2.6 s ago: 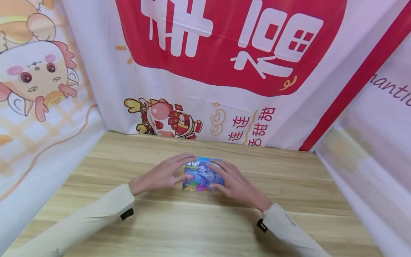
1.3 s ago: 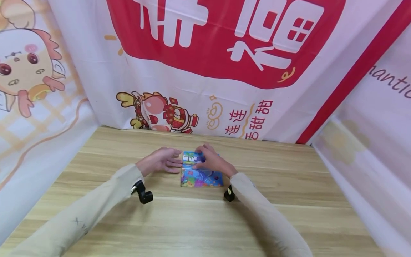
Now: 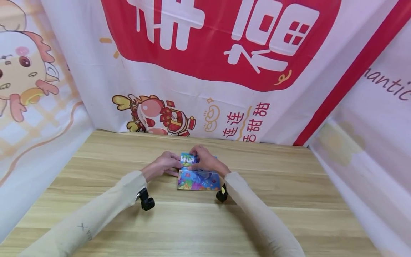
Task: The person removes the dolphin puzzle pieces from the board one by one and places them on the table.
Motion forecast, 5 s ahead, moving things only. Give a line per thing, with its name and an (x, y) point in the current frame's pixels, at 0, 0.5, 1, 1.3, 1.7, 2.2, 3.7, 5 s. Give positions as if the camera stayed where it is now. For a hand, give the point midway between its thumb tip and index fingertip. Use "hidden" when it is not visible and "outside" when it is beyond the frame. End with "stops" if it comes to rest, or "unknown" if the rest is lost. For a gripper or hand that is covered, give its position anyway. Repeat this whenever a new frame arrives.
palm tree and sailboat puzzle piece: (187, 158) (186, 159) (187, 159) (189, 157) (204, 156) (220, 158) (225, 161) (227, 161)
right hand: (186, 161) (186, 159) (189, 156) (191, 154) (203, 152) (220, 155) (225, 159) (221, 153)

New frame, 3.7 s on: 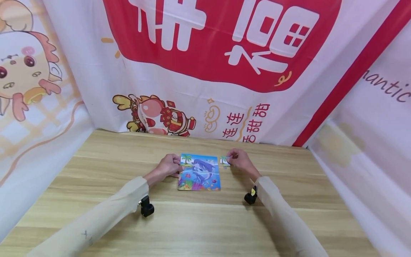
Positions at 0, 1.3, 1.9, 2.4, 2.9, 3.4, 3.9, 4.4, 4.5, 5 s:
dolphin head puzzle piece: (199, 160) (199, 160) (199, 160) (199, 160) (198, 159) (199, 158) (199, 159) (198, 159) (198, 159) (208, 161)
right hand: (225, 159) (221, 153) (200, 157) (195, 161) (195, 160) (195, 159) (196, 157) (197, 156) (198, 156) (207, 158)

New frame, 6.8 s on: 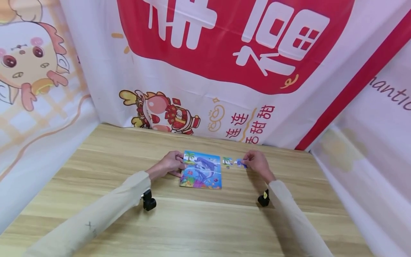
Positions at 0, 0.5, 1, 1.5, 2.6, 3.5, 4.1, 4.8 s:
blue corner puzzle piece: (214, 161) (214, 161) (214, 161) (214, 161) (214, 160) (214, 160) (215, 159) (223, 157)
right hand: (240, 160) (240, 160) (236, 153) (216, 156) (207, 161) (207, 161) (209, 157) (221, 152)

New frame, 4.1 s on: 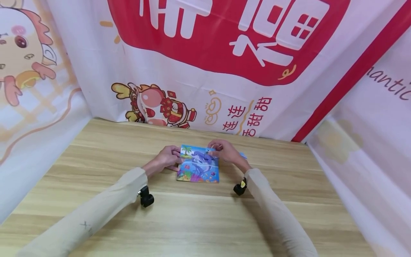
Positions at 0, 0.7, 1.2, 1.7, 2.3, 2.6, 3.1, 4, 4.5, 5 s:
blue corner puzzle piece: (213, 153) (220, 151) (239, 148) (251, 151) (254, 157) stops
right hand: (206, 151) (218, 146) (237, 145) (249, 147) (253, 154) (253, 156) (253, 154) (209, 153) (186, 161) (186, 162)

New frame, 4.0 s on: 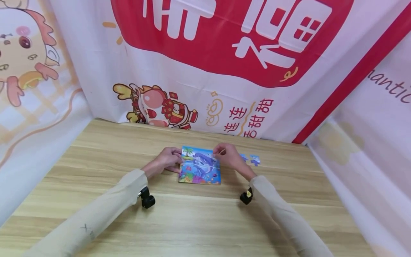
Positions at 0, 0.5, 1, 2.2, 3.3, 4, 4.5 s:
right hand: (211, 155) (188, 162) (187, 163) (191, 159) stops

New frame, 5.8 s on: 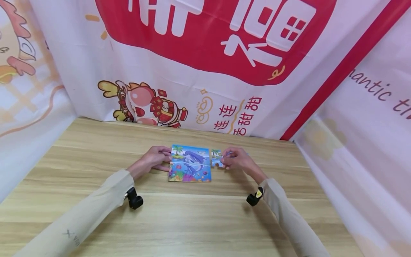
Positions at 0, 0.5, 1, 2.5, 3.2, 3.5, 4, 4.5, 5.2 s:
dolphin belly puzzle piece: (191, 163) (191, 163) (191, 163) (191, 163) (191, 163) (191, 163) (190, 161) (190, 158) (198, 158)
right hand: (219, 158) (220, 160) (218, 162) (218, 157) (190, 159) (187, 161) (188, 162) (188, 159) (196, 154)

